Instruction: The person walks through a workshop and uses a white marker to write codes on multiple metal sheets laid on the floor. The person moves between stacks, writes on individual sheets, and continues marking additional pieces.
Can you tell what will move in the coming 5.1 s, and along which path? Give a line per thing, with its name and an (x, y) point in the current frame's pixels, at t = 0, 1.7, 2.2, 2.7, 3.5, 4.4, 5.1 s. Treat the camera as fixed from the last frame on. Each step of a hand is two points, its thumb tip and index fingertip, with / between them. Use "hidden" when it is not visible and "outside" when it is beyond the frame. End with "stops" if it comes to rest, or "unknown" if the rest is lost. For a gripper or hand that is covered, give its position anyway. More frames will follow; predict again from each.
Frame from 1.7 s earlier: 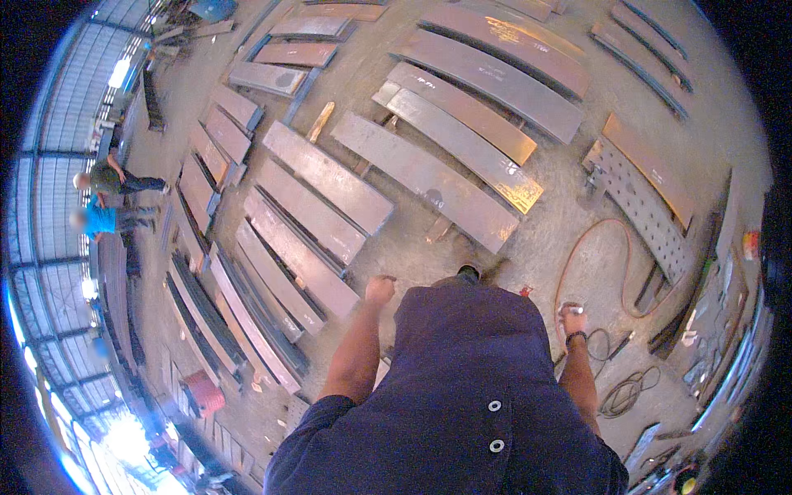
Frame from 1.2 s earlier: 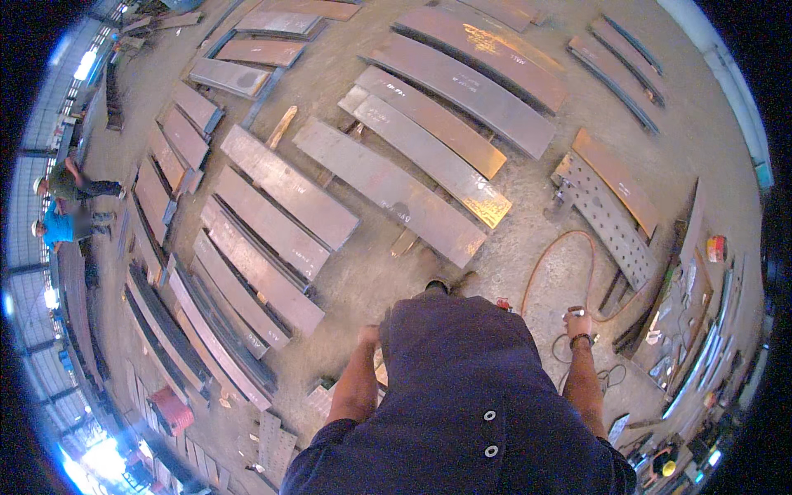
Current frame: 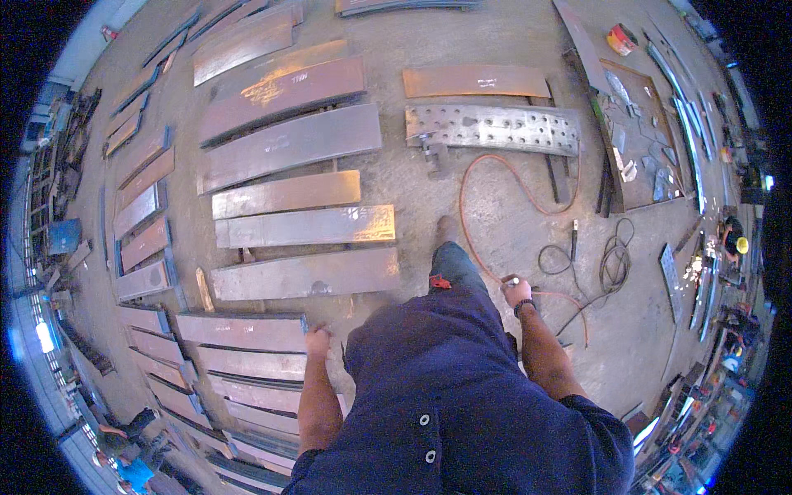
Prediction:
white marker: (512, 281) (524, 174) (521, 148) (539, 173) (540, 163) (547, 158) (548, 149)
left hand: (325, 330)/(328, 321) (315, 140)/(314, 144) (341, 149)/(337, 157) (360, 118)/(352, 125) (374, 157)/(366, 165) (373, 168)/(367, 176) (386, 160)/(376, 166)
right hand: (503, 287)/(505, 281) (513, 171)/(516, 172) (512, 145)/(515, 149) (531, 169)/(532, 175) (533, 161)/(533, 163) (540, 157)/(538, 157) (540, 147)/(539, 149)

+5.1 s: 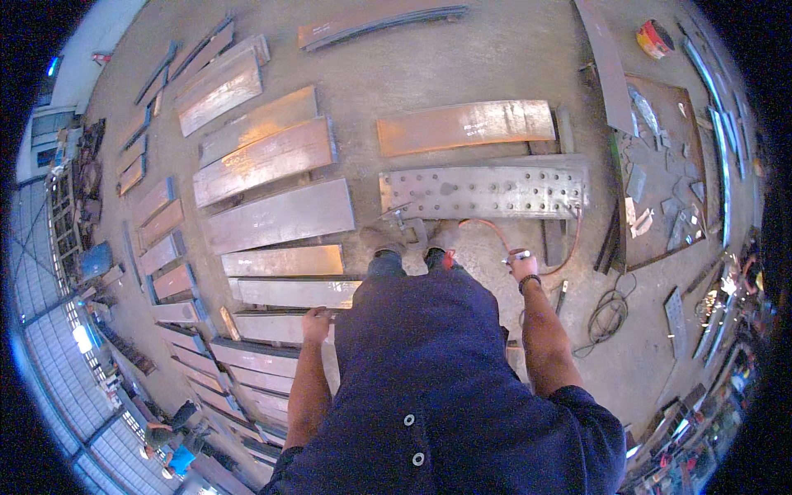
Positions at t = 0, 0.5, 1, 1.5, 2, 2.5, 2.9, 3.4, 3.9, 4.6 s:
white marker: (519, 256) (478, 210) (433, 126) (432, 127) (440, 127) (442, 126) (444, 127) (448, 124) (440, 128) (519, 230)
left hand: (330, 312)/(325, 310) (371, 255)/(371, 251) (370, 212)/(368, 201) (381, 211)/(378, 199) (378, 207)/(375, 194) (377, 205)/(375, 192) (379, 204)/(376, 191) (379, 204)/(376, 190) (392, 203)/(390, 191) (340, 275)/(340, 272)
right hand: (508, 256)/(510, 254) (471, 209)/(473, 207) (428, 128)/(430, 125) (429, 130)/(431, 126) (436, 131)/(438, 127) (437, 128)/(443, 126) (439, 129)/(441, 126) (443, 127)/(446, 125) (433, 133)/(435, 129) (512, 230)/(512, 228)

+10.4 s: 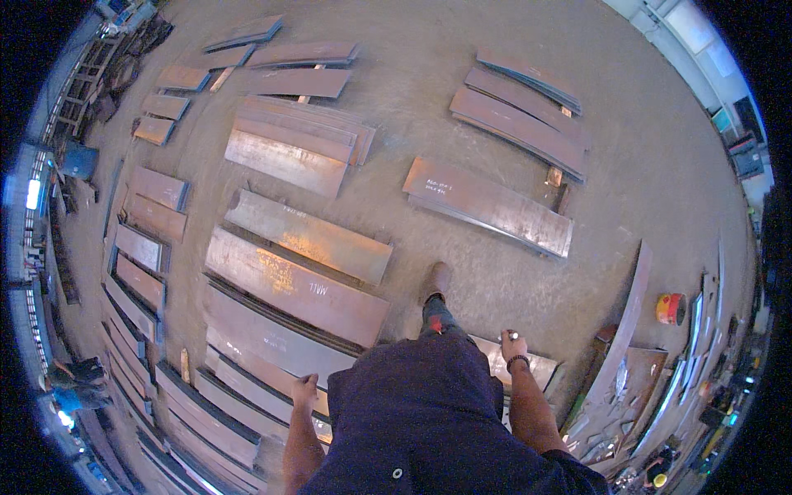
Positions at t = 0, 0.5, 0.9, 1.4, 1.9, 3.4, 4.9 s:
white marker: (511, 337) (533, 268) (511, 239) (474, 195) (472, 195) (558, 247) (564, 250)
small white marker cap: (312, 359) (356, 304) hidden hidden hidden hidden hidden
left hand: (317, 377)/(314, 378) (366, 301)/(358, 302) (417, 252)/(412, 255) (462, 241)/(457, 237) (458, 250)/(455, 244) (447, 246)/(444, 232) (450, 249)/(446, 235)
right hand: (502, 331)/(506, 335) (525, 268)/(527, 265) (500, 240)/(503, 238) (468, 196)/(469, 194) (469, 197)/(472, 194) (551, 242)/(555, 244) (559, 248)/(561, 248)

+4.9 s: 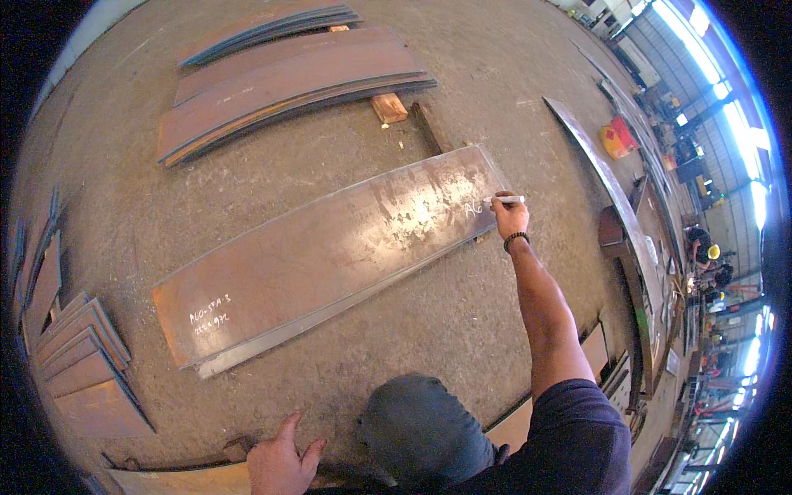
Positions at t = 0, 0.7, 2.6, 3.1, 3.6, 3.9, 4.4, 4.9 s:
white marker: (507, 199) (514, 247) (497, 329) (225, 85) (199, 97) (201, 108) stops
small white marker cap: hidden hidden hidden (31, 313) (129, 160) (131, 166) (118, 172) (119, 170)
right hand: (497, 203)/(499, 199) (498, 250)/(499, 247) (466, 384)/(479, 347) (202, 95)/(216, 98) (189, 104)/(193, 102) (192, 115)/(197, 112) stops

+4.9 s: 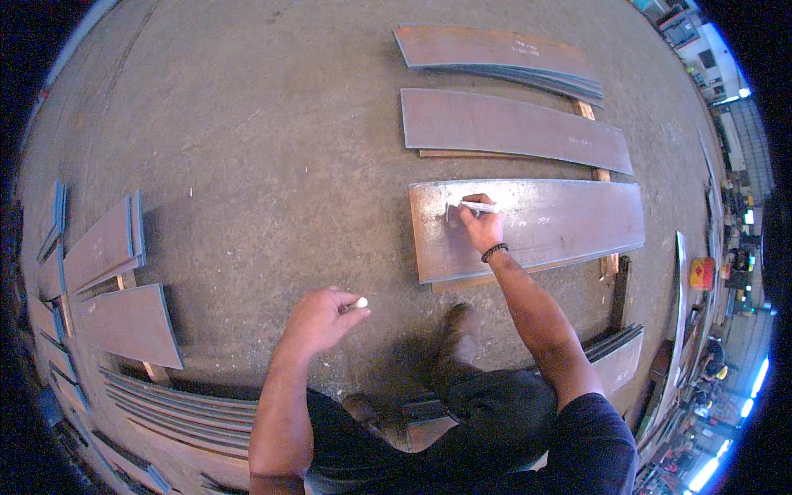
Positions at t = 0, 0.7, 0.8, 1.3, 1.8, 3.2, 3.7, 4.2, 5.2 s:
white marker: (478, 207) (475, 212) (482, 211) (492, 212) (493, 213) (477, 229) (480, 227) (480, 226) (483, 242)
small white marker cap: (361, 302) (360, 302) (360, 302) (360, 301) (360, 300) (353, 291) (355, 289) (355, 290) (377, 293)
left hand: (365, 315)/(356, 305) (365, 313)/(357, 303) (364, 314)/(356, 304) (365, 313)/(357, 302) (365, 312)/(357, 301) (359, 302)/(348, 293) (361, 299)/(351, 292) (363, 300)/(353, 291) (385, 303)/(374, 301)
right hand: (462, 209)/(465, 204) (462, 212)/(466, 207) (467, 210)/(471, 205) (476, 214)/(481, 207) (476, 213)/(479, 207) (466, 229)/(471, 221) (468, 227)/(473, 218) (468, 225)/(472, 218) (471, 244)/(476, 236)

